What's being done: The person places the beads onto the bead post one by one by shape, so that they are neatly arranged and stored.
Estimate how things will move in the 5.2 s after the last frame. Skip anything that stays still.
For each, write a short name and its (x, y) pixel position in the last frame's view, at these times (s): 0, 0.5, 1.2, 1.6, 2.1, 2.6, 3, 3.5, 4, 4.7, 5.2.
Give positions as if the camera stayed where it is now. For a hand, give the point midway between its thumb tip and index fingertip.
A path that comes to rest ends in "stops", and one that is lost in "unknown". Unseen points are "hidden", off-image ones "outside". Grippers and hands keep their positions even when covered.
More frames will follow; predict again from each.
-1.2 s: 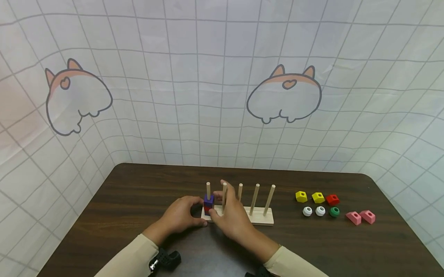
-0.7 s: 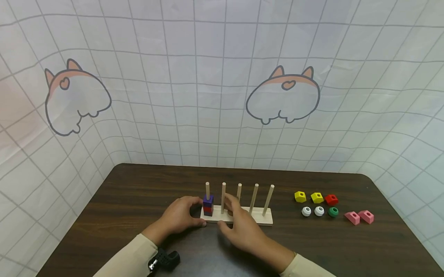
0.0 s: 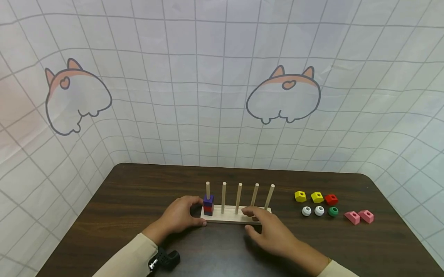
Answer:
white round bead: (307, 211) (307, 211) (307, 211) (307, 211) (305, 212) (297, 211) (288, 203) (282, 189) (278, 178) (266, 177) (254, 179)
right hand: (242, 216) (260, 218) (285, 210) (296, 206) (296, 209) (291, 209) (283, 202) (277, 188) (273, 178) (261, 176) (250, 178)

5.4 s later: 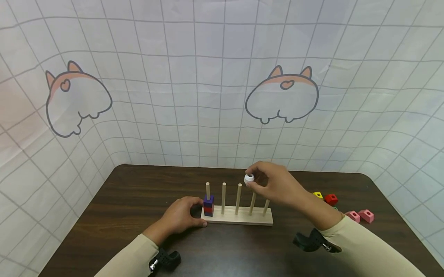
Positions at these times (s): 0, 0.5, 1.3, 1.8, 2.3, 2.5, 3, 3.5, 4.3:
white round bead: (249, 179) (242, 180) (228, 180) (225, 181) (224, 184) (224, 186) (225, 193) (223, 201) (223, 208)
right hand: (245, 179) (238, 180) (225, 180) (221, 180) (221, 182) (222, 184) (223, 187) (222, 196) (223, 202)

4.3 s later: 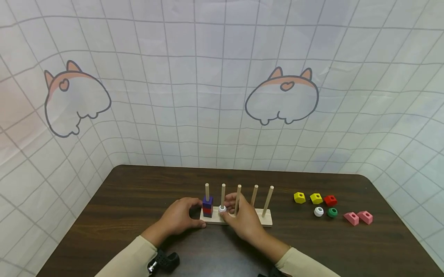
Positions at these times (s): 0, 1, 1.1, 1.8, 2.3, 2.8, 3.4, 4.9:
white round bead: (318, 212) (318, 212) (318, 212) (318, 212) (318, 212) (318, 212) (314, 212) (288, 197)
right hand: (223, 203) (234, 209) (238, 211) (270, 215) (297, 207) (310, 205) (308, 208) (282, 194)

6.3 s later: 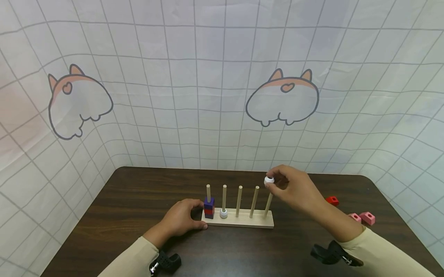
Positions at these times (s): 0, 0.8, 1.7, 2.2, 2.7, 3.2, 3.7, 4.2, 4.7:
white round bead: (269, 181) (258, 184) (245, 184) (236, 184) (229, 184) (225, 188) (226, 195) (225, 205) (225, 208)
right hand: (265, 181) (253, 184) (241, 186) (233, 184) (226, 184) (223, 187) (225, 187) (225, 196) (225, 200)

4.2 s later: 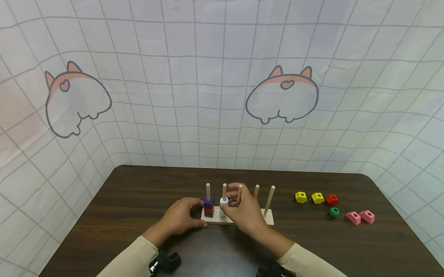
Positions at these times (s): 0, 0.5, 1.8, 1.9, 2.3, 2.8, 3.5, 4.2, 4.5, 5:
green round bead: (334, 212) (334, 212) (334, 212) (334, 212) (334, 212) (334, 212) (334, 212) (325, 212) (317, 210) (304, 204)
right hand: (224, 193) (224, 197) (250, 216) (256, 217) (277, 213) (304, 203) (321, 204) (317, 208) (310, 208) (299, 202)

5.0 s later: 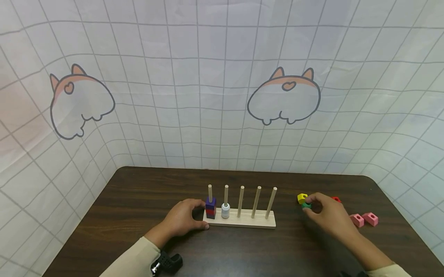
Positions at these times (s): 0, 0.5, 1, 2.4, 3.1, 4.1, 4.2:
green round bead: (307, 205) (298, 196) (293, 188) (273, 181) (265, 181) (248, 181) (247, 181)
right hand: (301, 204) (293, 195) (287, 188) (269, 182) (261, 181) (245, 182) (244, 182)

